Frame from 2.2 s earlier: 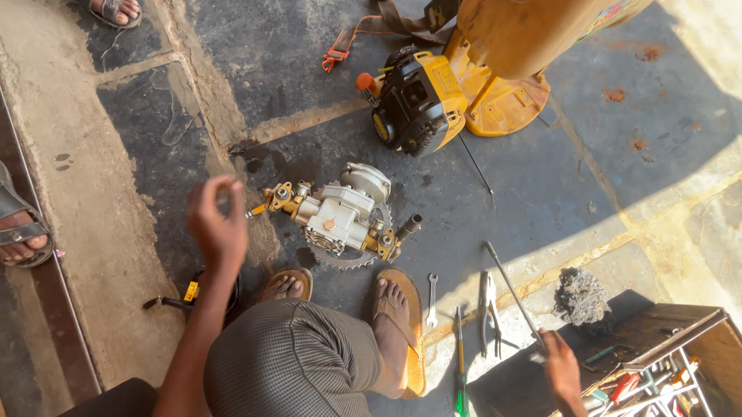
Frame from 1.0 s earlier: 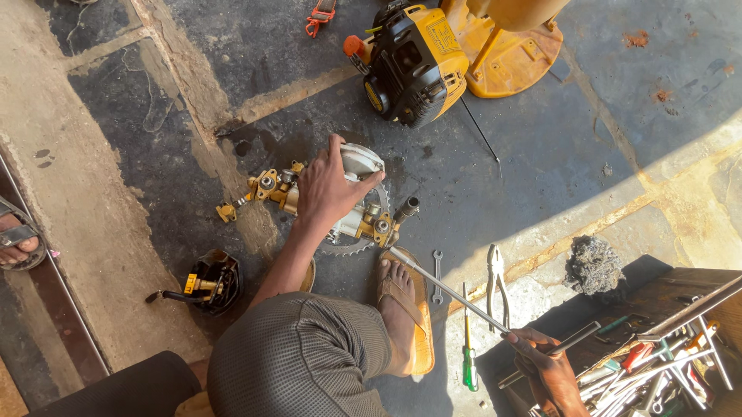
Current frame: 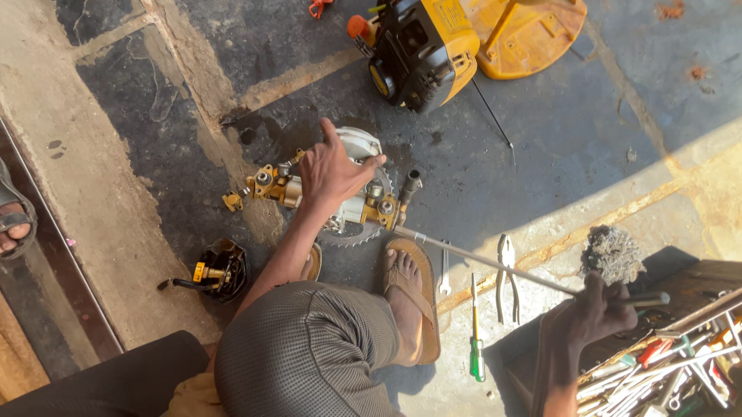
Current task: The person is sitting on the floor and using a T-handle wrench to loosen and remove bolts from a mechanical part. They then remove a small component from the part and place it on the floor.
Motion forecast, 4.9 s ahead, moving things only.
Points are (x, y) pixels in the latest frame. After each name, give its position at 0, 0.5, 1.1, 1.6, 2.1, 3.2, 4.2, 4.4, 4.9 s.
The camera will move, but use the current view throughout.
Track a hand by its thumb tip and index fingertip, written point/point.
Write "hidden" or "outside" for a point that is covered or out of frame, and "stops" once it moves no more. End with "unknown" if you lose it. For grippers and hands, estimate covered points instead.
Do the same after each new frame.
T-handle socket wrench: (510, 270) (494, 272) (505, 238) (509, 248) (502, 224) (502, 234) stops
left hand: (381, 162)/(320, 121) (380, 164)/(325, 131) (376, 159)/(305, 127) (374, 160)/(316, 135) (376, 156)/(311, 126) (373, 159)/(318, 133) stops
right hand: (590, 276)/(601, 300) (547, 295)/(546, 288) (612, 247)/(611, 239) (582, 242)/(568, 235) (612, 254)/(597, 233) (576, 247)/(569, 242) (597, 259)/(580, 243) (622, 251)/(577, 233) (569, 244)/(569, 243)

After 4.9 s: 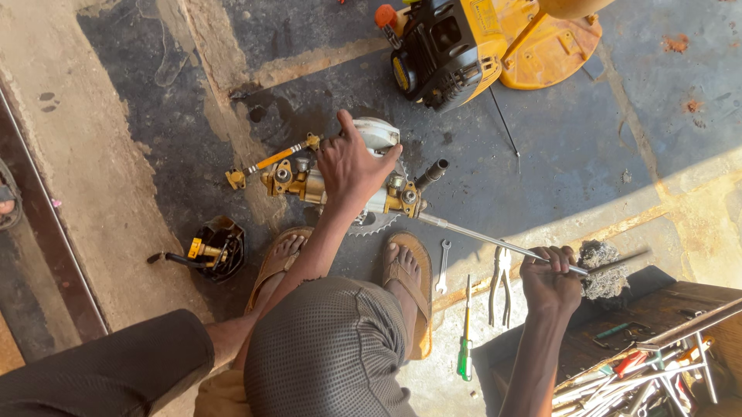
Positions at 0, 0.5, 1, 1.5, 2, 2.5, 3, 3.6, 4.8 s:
T-handle socket wrench: (508, 244) (514, 240) (509, 245) (513, 240) (511, 237) (505, 245) (524, 271) (499, 279) (523, 268)
small steel bolt: hidden hidden hidden hidden hidden hidden (420, 219) (420, 219) (441, 217)
left hand: (398, 152)/(342, 114) (398, 150)/(344, 115) (396, 152)/(342, 114) (397, 150)/(343, 112) (399, 152)/(342, 107) (399, 151)/(341, 106) (399, 152)/(342, 106) (398, 153)/(342, 108) (412, 145)/(354, 100)
right hand: (570, 255)/(572, 255) (597, 268)/(587, 250) (575, 262)/(570, 257) (596, 273)/(574, 248) (596, 257)/(567, 234) (559, 260)/(556, 251) (607, 290)/(598, 279) (542, 259)/(541, 258) (437, 221)/(440, 218)

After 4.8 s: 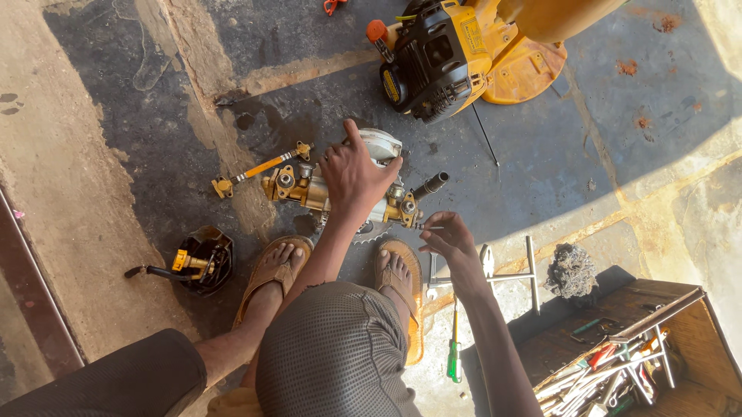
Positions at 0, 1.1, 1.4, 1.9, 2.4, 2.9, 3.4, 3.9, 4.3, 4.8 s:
silver sprayer pump body: (362, 186) (361, 185) (352, 186) (348, 175) (338, 179) (342, 177) (352, 179) (357, 179) (374, 155) (408, 97)
small steel bolt: (427, 227) (435, 232) (354, 241) (199, 260) hidden hidden hidden hidden hidden hidden
black hose with brass end fittings: (428, 186) (428, 186) (428, 186) (428, 186) (428, 186) (428, 186) (309, 195) (301, 200) (330, 203) (342, 194)
brass pump cylinder head: (294, 183) (294, 183) (294, 183) (294, 183) (294, 183) (294, 183) (294, 183) (294, 183) (309, 105) (321, 4)
left hand: (399, 161)/(345, 119) (401, 159)/(347, 115) (397, 151)/(339, 106) (392, 150)/(344, 112) (391, 132)/(329, 97) (270, 146)/(276, 145) (298, 163)/(293, 164) (307, 193)/(288, 165) (296, 178)/(297, 180) (317, 191)/(309, 176)
right hand: (423, 231)/(425, 228) (453, 237)/(450, 237) (402, 272)/(397, 269) (194, 273)/(172, 257) (334, 288)/(325, 264) (359, 149)/(355, 102) (354, 157)/(350, 145) (368, 156)/(357, 144) (393, 121)/(382, 112) (434, 56)/(420, 46)

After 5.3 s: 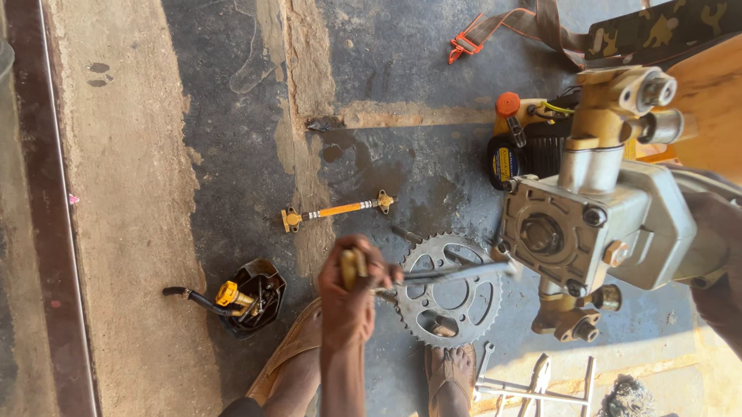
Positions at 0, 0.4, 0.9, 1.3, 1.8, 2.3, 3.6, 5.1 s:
silver sprayer pump body: (603, 228) (538, 254) (504, 261) (509, 274) (487, 304) (473, 298) (488, 332) (476, 338)
black hose with brass end fittings: (446, 273) (337, 185) (342, 173) stops
brass pump cylinder head: (614, 116) (508, 175) (474, 194) (470, 213) (428, 267) (407, 269) (419, 298) (358, 270)
left hand: (378, 262)/(373, 250) (284, 190)/(274, 185) (298, 178)/(269, 164) (314, 173)/(299, 152) (438, 257)/(456, 253) (434, 267)/(429, 250) (449, 304)/(431, 290) (385, 277)/(377, 273)
right hand: (662, 213)/(639, 187) (592, 237)/(577, 216) (548, 239)/(533, 225) (555, 249)/(540, 222) (516, 271)/(495, 247) (494, 259)/(473, 234) (469, 272)/(475, 254) (480, 271)/(475, 257)

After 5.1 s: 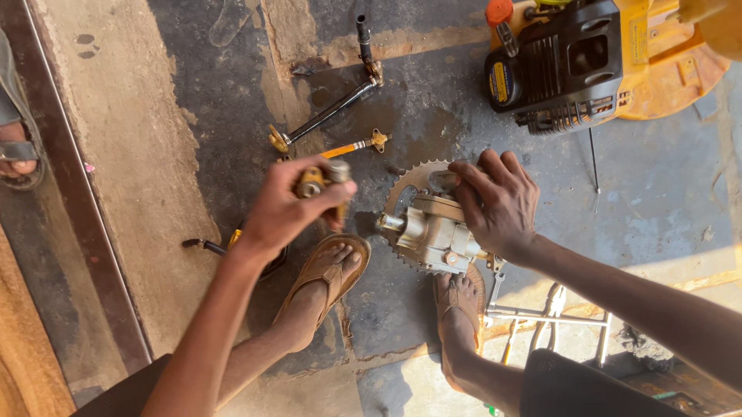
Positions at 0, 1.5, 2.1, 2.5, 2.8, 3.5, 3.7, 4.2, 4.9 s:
silver sprayer pump body: (438, 235) (397, 198) (364, 182) stops
brass pump cylinder head: (325, 185) (317, 203) (321, 208) (332, 206) (332, 203) (327, 212) (322, 212) (339, 216) (327, 219)
left hand: (350, 189)/(347, 188) (305, 196)/(323, 183) (314, 203)/(331, 188) (325, 204)/(336, 179) (328, 204)/(330, 178) (338, 208)/(324, 192) (333, 208)/(326, 189) (359, 214)/(346, 196) (340, 220)/(339, 198)
right hand: (459, 182)/(455, 170) (395, 237)/(374, 218) (404, 252)/(381, 211) (362, 286)/(336, 183) (367, 292)/(344, 186) (376, 282)/(350, 210) (388, 254)/(361, 201) (379, 281)/(362, 214) (367, 273)/(353, 217)

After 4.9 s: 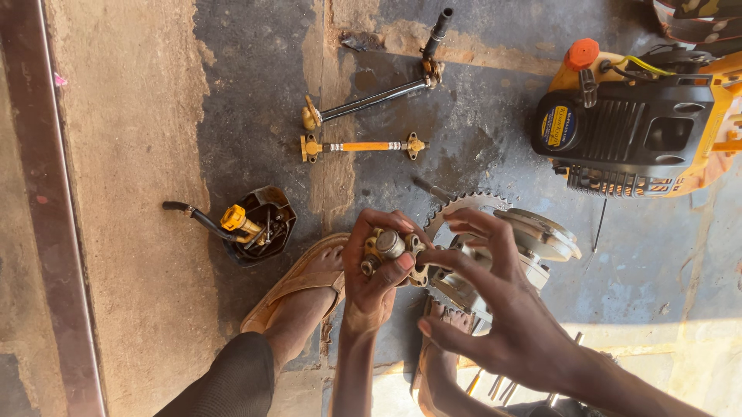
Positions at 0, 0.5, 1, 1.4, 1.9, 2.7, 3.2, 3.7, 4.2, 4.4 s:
brass pump cylinder head: (391, 253) (402, 255) (399, 252) (408, 255) (405, 255) (388, 246) (380, 245) (389, 247) (379, 251) (377, 249)
left hand: (410, 260)/(406, 230) (419, 261)/(415, 245) (413, 252)/(411, 244) (429, 266)/(417, 259) (433, 255)/(421, 245) (411, 239)/(393, 231) (405, 236)/(386, 238) (408, 241)/(387, 237) (397, 247)/(377, 235) (391, 243)/(371, 233)
right hand: (427, 328)/(423, 259) (438, 341)/(421, 276) (445, 326)/(430, 276) (451, 314)/(430, 275) (454, 336)/(418, 257) (449, 299)/(437, 228) (450, 311)/(425, 266) (468, 311)/(438, 248) (450, 322)/(423, 260) (458, 325)/(428, 263)

